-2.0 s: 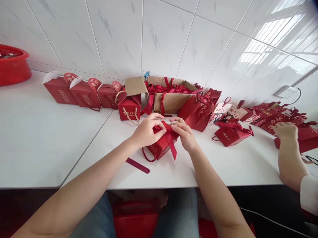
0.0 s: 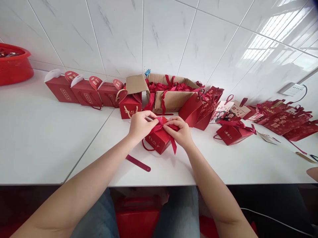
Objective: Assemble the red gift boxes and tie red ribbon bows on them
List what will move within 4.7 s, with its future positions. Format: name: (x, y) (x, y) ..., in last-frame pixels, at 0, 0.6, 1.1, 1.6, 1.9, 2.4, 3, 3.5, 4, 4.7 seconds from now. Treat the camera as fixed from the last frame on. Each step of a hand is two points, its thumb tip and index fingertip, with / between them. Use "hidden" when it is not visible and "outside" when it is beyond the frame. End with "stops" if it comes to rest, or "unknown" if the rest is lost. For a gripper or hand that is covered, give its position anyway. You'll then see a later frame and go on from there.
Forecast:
red gift box with ribbon bow and red cord handle: (160, 137) (161, 138) (158, 133) (176, 119) (188, 116) (204, 118) stops
red gift box with gold rope handle: (130, 107) (130, 107) (130, 107) (130, 107) (130, 107) (128, 106) (131, 105) (136, 108) (144, 112) (155, 116)
red satin ribbon: (163, 101) (163, 101) (163, 101) (163, 101) (163, 101) (163, 101) (163, 103) (174, 105) (170, 106) (166, 106)
left hand: (157, 120)/(158, 121) (156, 120)/(157, 122) (151, 115)/(150, 117) (163, 125)/(158, 115) (161, 129)/(160, 120) (148, 114)/(143, 102) (140, 113)/(128, 105) (144, 118)/(133, 108) unknown
right hand: (164, 126)/(164, 126) (164, 126)/(165, 128) (158, 137)/(169, 111) (171, 124)/(187, 111) (181, 120)/(198, 112) (194, 119)/(218, 113) (155, 124)/(152, 120) (179, 112)/(179, 111) (178, 108)/(177, 113) (172, 113)/(170, 120)

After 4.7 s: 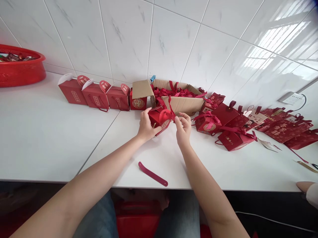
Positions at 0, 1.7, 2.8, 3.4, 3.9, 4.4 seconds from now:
red gift box with gold rope handle: (160, 120) (166, 124) (167, 125) (170, 129) (172, 131) (171, 132)
red satin ribbon: (172, 111) (174, 111) (173, 111) (182, 117) (179, 113) (176, 119)
left hand: (161, 127)/(151, 109) (165, 134)/(161, 113) unknown
right hand: (176, 118)/(174, 124) (173, 120)/(173, 121) (175, 122)/(174, 120) (198, 115)/(196, 111) (180, 116)/(184, 117) (174, 118)/(178, 120)

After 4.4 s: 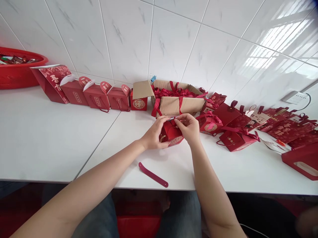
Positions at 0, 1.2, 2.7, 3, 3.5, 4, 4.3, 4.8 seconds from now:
red gift box with gold rope handle: (171, 133) (173, 134) (165, 133) (164, 132) (162, 132) (158, 134) stops
red satin ribbon: (176, 119) (178, 116) (172, 119) (171, 118) (170, 118) (169, 119) (157, 118) (174, 109)
left hand: (170, 143)/(173, 119) (170, 145)/(176, 122) (156, 111)/(154, 124) (151, 104)/(156, 112) (136, 97)/(147, 99) (128, 94)/(139, 90) (127, 93)/(139, 92) (151, 70)/(146, 74)
right hand: (174, 119)/(178, 120) (177, 121)/(173, 119) (181, 116)/(179, 115) (174, 117)/(172, 115) (174, 117)/(168, 117) (165, 124)/(165, 118) (175, 118)/(172, 116) (182, 92)/(183, 99)

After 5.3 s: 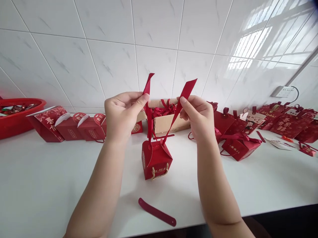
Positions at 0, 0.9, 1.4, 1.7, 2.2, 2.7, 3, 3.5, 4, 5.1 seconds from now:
red gift box with gold rope handle: (157, 159) (159, 169) stops
red satin ribbon: (171, 124) (176, 128) (175, 130) (176, 128) (163, 116) (163, 120) (167, 119) (177, 121) (174, 117) (169, 116)
left hand: (150, 95)/(147, 96) (149, 94)/(146, 96) (148, 93)/(144, 96) (159, 98)/(155, 98) (173, 108)/(166, 104) (168, 117)/(162, 92) (170, 115)/(168, 98) (174, 123)/(176, 109) (175, 129)/(169, 105) (171, 116)/(167, 123)
right hand: (181, 98)/(178, 102) (187, 98)/(181, 106) (189, 98)/(178, 104) (185, 98)/(174, 103) (167, 111)/(162, 113) (169, 104)/(163, 123) (171, 103)/(161, 118) (181, 102)/(175, 115) (176, 106)/(170, 109) (176, 114)/(170, 116)

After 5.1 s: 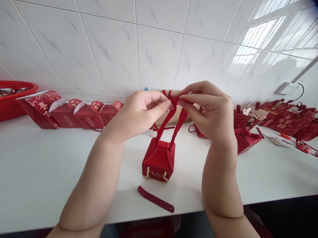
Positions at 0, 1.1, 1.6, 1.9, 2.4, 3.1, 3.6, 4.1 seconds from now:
red gift box with gold rope handle: (158, 160) (158, 160) (158, 160) (158, 160) (158, 160) (158, 160) (164, 157) (166, 158)
red satin ribbon: (174, 102) (159, 147) (160, 148) (159, 147) (160, 147) (165, 145) (168, 139) (165, 140)
left hand: (177, 103)/(172, 111) (103, 140)/(99, 137) (108, 143)/(97, 140) (108, 144)/(101, 142) (133, 144)/(133, 136) (159, 149)/(159, 133) (167, 145)/(165, 135) (163, 134)/(164, 137)
right hand: (182, 101)/(175, 104) (219, 161)/(221, 167) (220, 161)/(221, 166) (215, 159)/(215, 164) (204, 150)/(200, 144) (176, 144)/(172, 147) (174, 136)/(166, 133) (169, 139)/(169, 140)

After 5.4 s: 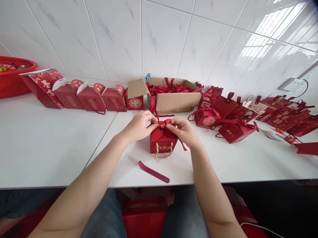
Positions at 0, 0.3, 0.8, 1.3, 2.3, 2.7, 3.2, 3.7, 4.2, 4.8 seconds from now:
red gift box with gold rope handle: (163, 139) (161, 141) (159, 141) (159, 140) (158, 141) (159, 141) (157, 141) (157, 139) (154, 141) (154, 141)
left hand: (158, 125)/(155, 126) (158, 123)/(157, 126) (174, 117)/(179, 106) (162, 123)/(159, 122) (162, 129)/(158, 123) (160, 125)/(158, 119) (160, 125)/(160, 119) (156, 120)/(154, 117) (157, 124)/(157, 123) (157, 125)/(155, 127)
right hand: (166, 124)/(163, 126) (166, 122)/(164, 124) (161, 129)/(157, 132) (159, 124)/(161, 132) (159, 124)/(158, 127) (158, 128)/(159, 127) (162, 125)/(159, 128) (161, 123)/(159, 124) (157, 129)/(156, 123) (161, 129)/(155, 127)

